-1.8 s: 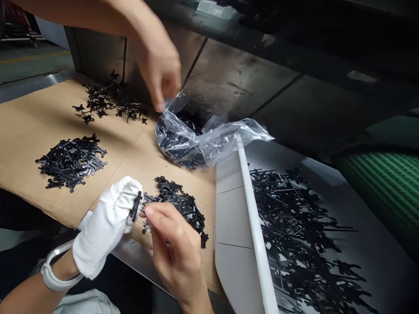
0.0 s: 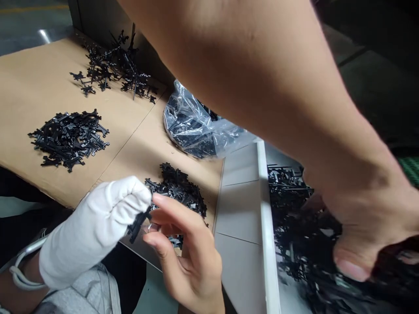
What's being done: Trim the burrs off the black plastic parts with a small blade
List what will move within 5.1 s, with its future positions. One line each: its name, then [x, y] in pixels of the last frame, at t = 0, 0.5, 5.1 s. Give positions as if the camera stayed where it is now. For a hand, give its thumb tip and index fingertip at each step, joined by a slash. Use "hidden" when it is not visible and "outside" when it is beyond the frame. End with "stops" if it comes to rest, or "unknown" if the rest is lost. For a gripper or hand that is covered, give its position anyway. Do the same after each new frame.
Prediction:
small metal trimming blade: [153, 227] [150, 221] [126, 196]
left hand: [145, 189]/[151, 211] [140, 189]/[148, 210] [119, 190]/[135, 178]
right hand: [145, 229]/[149, 195] [141, 225]/[135, 199] [125, 207]/[119, 184]

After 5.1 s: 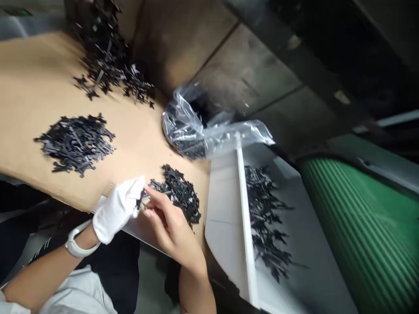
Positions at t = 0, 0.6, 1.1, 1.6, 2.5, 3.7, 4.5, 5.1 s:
small metal trimming blade: [147, 201] [149, 207] [148, 207] [148, 206] [182, 193] [179, 212] [179, 217] [179, 220]
small black plastic part: [141, 198] [138, 204] [137, 205] [136, 207] hidden hidden hidden hidden
small black plastic part: hidden hidden hidden hidden hidden [147, 197] [163, 212] [167, 218]
right hand: [148, 211]/[140, 190] [148, 212]/[143, 199] [145, 214]/[140, 202] [146, 211]/[141, 205] [175, 191]/[175, 184] [160, 203]/[154, 205] [177, 223]/[175, 193] [172, 220]/[169, 210]

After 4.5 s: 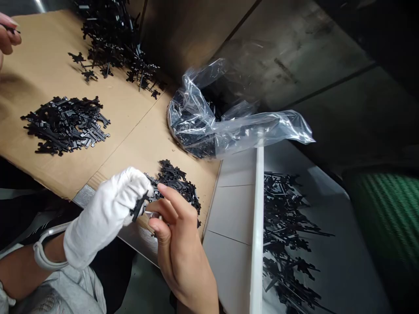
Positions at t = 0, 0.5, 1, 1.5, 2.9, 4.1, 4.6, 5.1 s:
small metal trimming blade: [155, 215] [153, 218] [150, 215] [166, 222] hidden [152, 215] [156, 222] [171, 214]
small black plastic part: hidden hidden hidden hidden [117, 169] [136, 211] [131, 212] [131, 211]
right hand: [153, 222]/[155, 185] [147, 218]/[141, 204] [149, 219]/[139, 205] [128, 225]/[145, 196] [168, 205]/[166, 165] [150, 215]/[140, 193] [148, 213]/[135, 200] [162, 222]/[149, 186]

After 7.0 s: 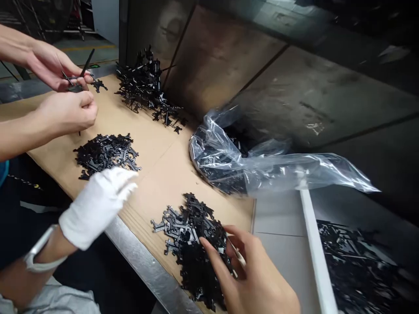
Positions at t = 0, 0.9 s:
small metal trimming blade: [236, 252] [227, 254]
left hand: [134, 182]/[138, 175] [163, 194]/[155, 194]
right hand: [205, 237]/[215, 229] [193, 234]/[196, 217]

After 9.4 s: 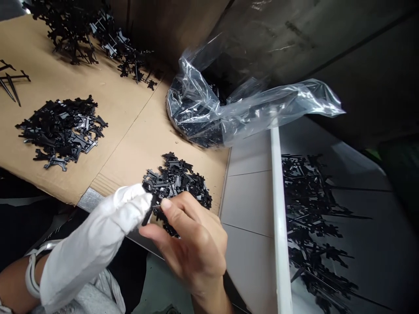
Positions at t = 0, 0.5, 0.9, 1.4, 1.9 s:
small metal trimming blade: [159, 208] [179, 214] [178, 216] [160, 211] [159, 208]
right hand: [147, 223]/[154, 207] [146, 223]/[153, 208] [144, 218]/[158, 222] [146, 229]/[150, 212] [142, 229]/[149, 200]

